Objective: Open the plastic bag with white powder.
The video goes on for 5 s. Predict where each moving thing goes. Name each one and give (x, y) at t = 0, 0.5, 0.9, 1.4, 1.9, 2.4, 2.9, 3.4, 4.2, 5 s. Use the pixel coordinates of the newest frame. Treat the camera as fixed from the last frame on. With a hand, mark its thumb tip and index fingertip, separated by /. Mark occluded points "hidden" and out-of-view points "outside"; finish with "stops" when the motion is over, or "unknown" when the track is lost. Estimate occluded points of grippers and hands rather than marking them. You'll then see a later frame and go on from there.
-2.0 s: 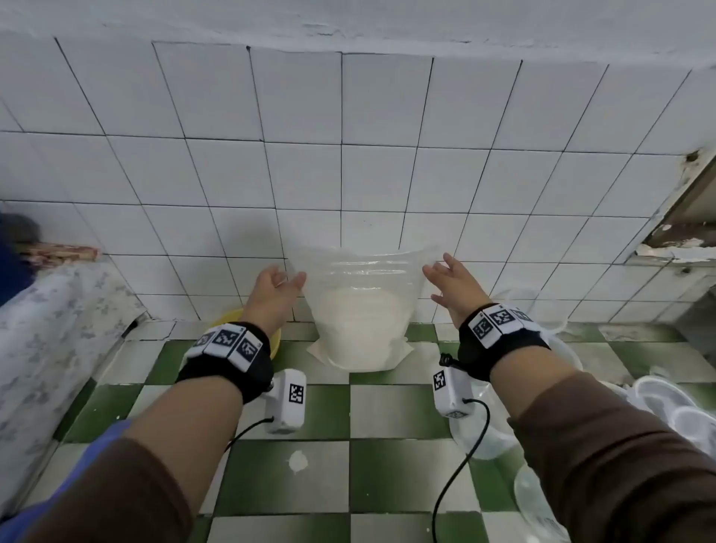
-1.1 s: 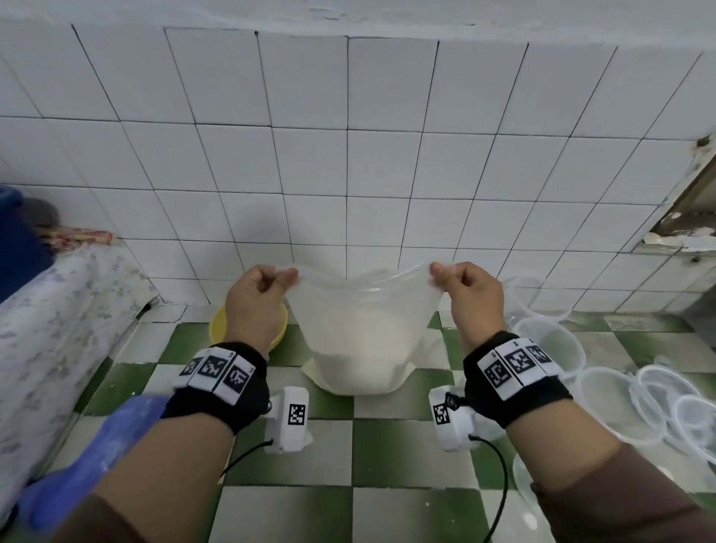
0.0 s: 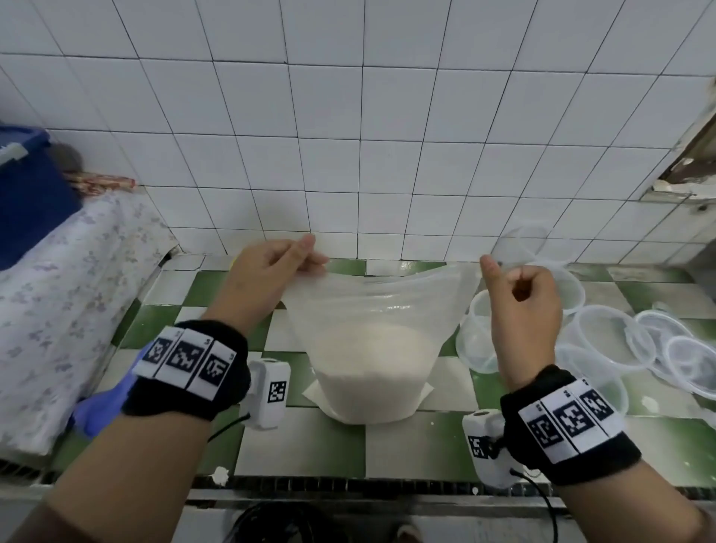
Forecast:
plastic bag of white powder: (371, 354) (366, 363) (363, 363) (365, 363) (367, 363) (364, 364) (364, 365) (359, 361) (363, 353) (365, 352)
left hand: (310, 237)/(324, 261) (363, 309)/(366, 305) (369, 311)/(367, 305) (379, 290)/(374, 294) (379, 284)/(371, 292) (378, 288)/(374, 295) (375, 289)/(373, 297) (362, 269)/(358, 278) (354, 233)/(346, 241) (346, 263)/(348, 278)
right hand: (490, 262)/(499, 282) (382, 295)/(375, 318) (386, 307)/(376, 323) (389, 296)/(378, 308) (392, 301)/(381, 310) (384, 301)/(371, 308) (390, 305)/(376, 311) (388, 318)/(373, 330) (400, 361)/(391, 389) (440, 227)/(416, 257)

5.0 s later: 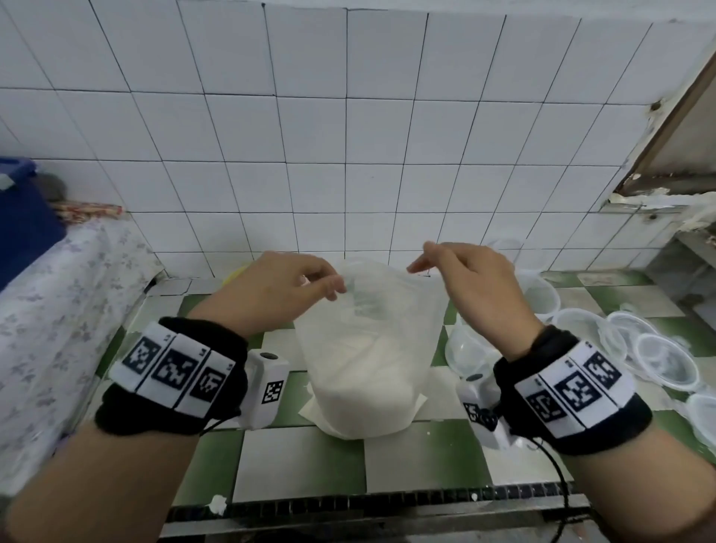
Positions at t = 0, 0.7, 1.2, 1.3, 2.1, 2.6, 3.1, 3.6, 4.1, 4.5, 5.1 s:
plastic bag of white powder: (366, 360) (367, 363) (368, 373) (368, 375) (367, 374) (369, 371) (366, 376) (366, 373) (363, 377) (365, 373) (366, 384)
left hand: (344, 277)/(345, 292) (313, 316)/(345, 290) (301, 332)/(312, 308) (293, 334)/(303, 308) (298, 331)/(308, 308) (305, 317)/(321, 323) (328, 325)/(342, 332) (302, 330)/(317, 316) (294, 338)/(303, 309) (296, 322)/(307, 331) (298, 359)/(300, 337)
right hand: (429, 240)/(408, 269) (421, 302)/(403, 302) (433, 321)/(418, 303) (438, 320)/(424, 300) (444, 330)/(438, 296) (448, 294)/(435, 305) (410, 316)/(402, 343) (415, 322)/(407, 311) (439, 347)/(439, 309) (435, 325)/(433, 325) (443, 361)/(447, 337)

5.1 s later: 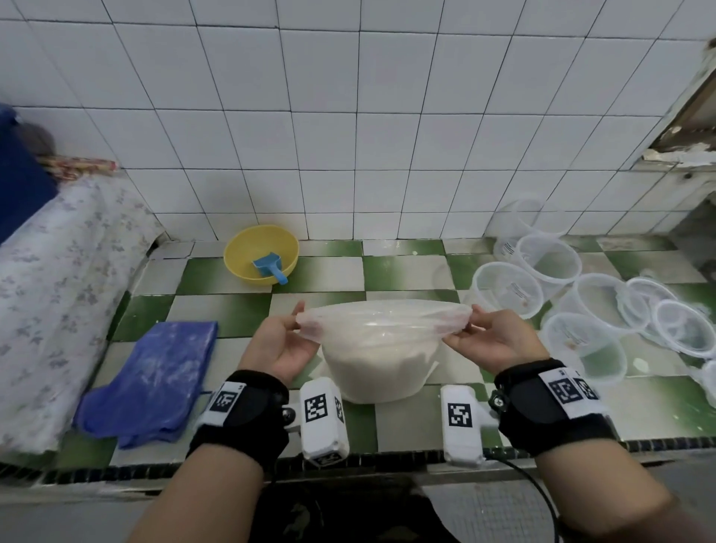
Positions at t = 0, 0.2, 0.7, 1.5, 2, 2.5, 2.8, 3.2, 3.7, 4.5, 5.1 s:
left hand: (309, 324)/(311, 301) (310, 328)/(315, 307) (309, 281)/(316, 278) (334, 297)/(348, 296) (313, 308)/(320, 285) (319, 318)/(310, 301) (311, 329)/(297, 304) (314, 342)/(308, 320) (307, 320)/(315, 302) (330, 302)/(344, 306) (311, 321)/(325, 305)
right hand: (460, 327)/(464, 303) (456, 325)/(458, 305) (469, 287)/(463, 285) (439, 302)/(423, 297) (444, 316)/(445, 282) (449, 310)/(451, 300) (456, 319)/(457, 298) (451, 327)/(454, 306) (458, 317)/(458, 299) (435, 308)/(420, 305) (447, 323)/(443, 297)

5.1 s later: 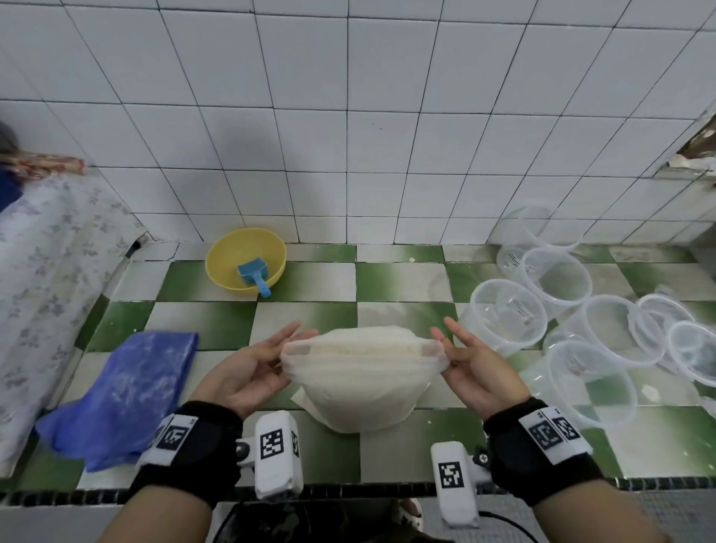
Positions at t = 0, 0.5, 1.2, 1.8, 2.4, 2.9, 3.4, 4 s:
plastic bag of white powder: (362, 377) (364, 377) (362, 379) (363, 376) (365, 378) (363, 358) (363, 304) (368, 275)
left hand: (288, 348)/(304, 331) (295, 352)/(300, 343) (295, 345)/(296, 333) (299, 329)/(309, 316) (296, 353)/(323, 343) (299, 334)/(332, 335) (310, 282)/(328, 283) (319, 258)/(330, 260)
right hand: (438, 353)/(437, 320) (439, 357)/(453, 330) (435, 353)/(442, 323) (425, 338)/(433, 310) (437, 346)/(422, 334) (426, 336)/(401, 336) (417, 285)/(397, 294) (419, 255)/(401, 263)

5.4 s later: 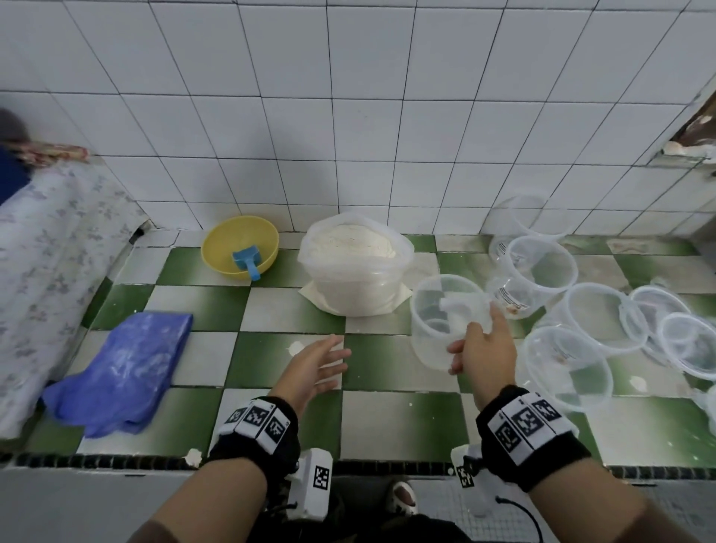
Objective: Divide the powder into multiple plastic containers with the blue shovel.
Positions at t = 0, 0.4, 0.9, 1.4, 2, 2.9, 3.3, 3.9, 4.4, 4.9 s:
clear plastic container: (449, 320) (362, 341) (352, 340) (349, 332) (349, 332) (349, 332) (349, 332) (349, 332) (362, 338) (341, 335)
small blue shovel: (248, 261) (248, 261) (248, 261) (248, 261) (248, 261) (225, 259) (221, 241) (379, 223) (384, 245) (365, 245)
left hand: (332, 337)/(347, 341) (322, 318)/(336, 313) (312, 328)/(319, 316) (273, 346)/(280, 344) (203, 371)/(196, 347) (205, 371)/(194, 342) (223, 364)/(209, 338) (302, 327)/(307, 324) (325, 323)/(324, 321) (309, 308)/(309, 310)
right hand: (475, 332)/(489, 302) (396, 339)/(381, 304) (383, 331)/(370, 302) (353, 307)/(353, 299) (242, 296)/(256, 283) (244, 278)/(246, 272) (265, 257)/(252, 247) (432, 231)/(409, 213) (424, 244)/(403, 235) (392, 248)/(378, 242)

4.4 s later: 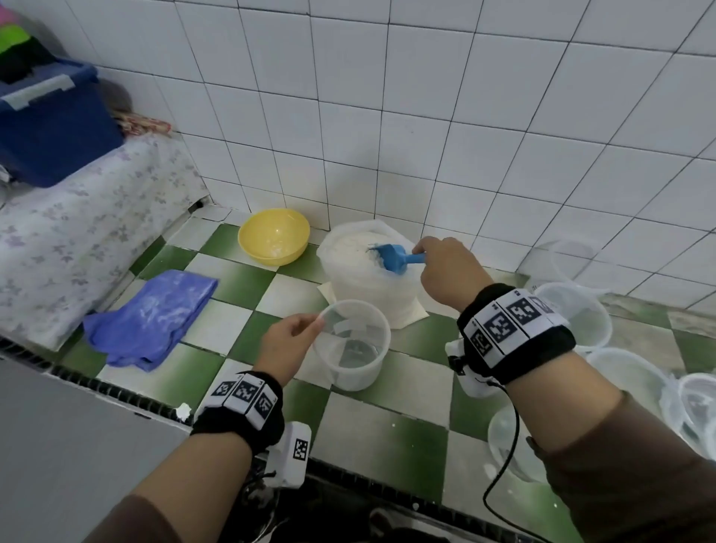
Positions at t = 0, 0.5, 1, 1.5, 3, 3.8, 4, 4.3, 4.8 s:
clear plastic container: (352, 344) (334, 337) (333, 336) (332, 337) (335, 340) (340, 341) stops
small blue shovel: (397, 259) (382, 256) (380, 256) (389, 256) (348, 327) (368, 292) (401, 253) (404, 253) (396, 261)
left hand: (321, 320)/(322, 319) (311, 303)/(313, 306) (313, 302)/(319, 307) (309, 302)/(317, 308) (311, 310)/(319, 315) (314, 309)/(325, 309) stops
right hand: (433, 265)/(417, 253) (404, 263)/(394, 255) (401, 259)/(393, 265) (413, 263)/(404, 266) (374, 334)/(367, 327) (407, 306)/(393, 300) (432, 282)/(426, 265) (434, 283)/(428, 259) (425, 281)/(418, 260)

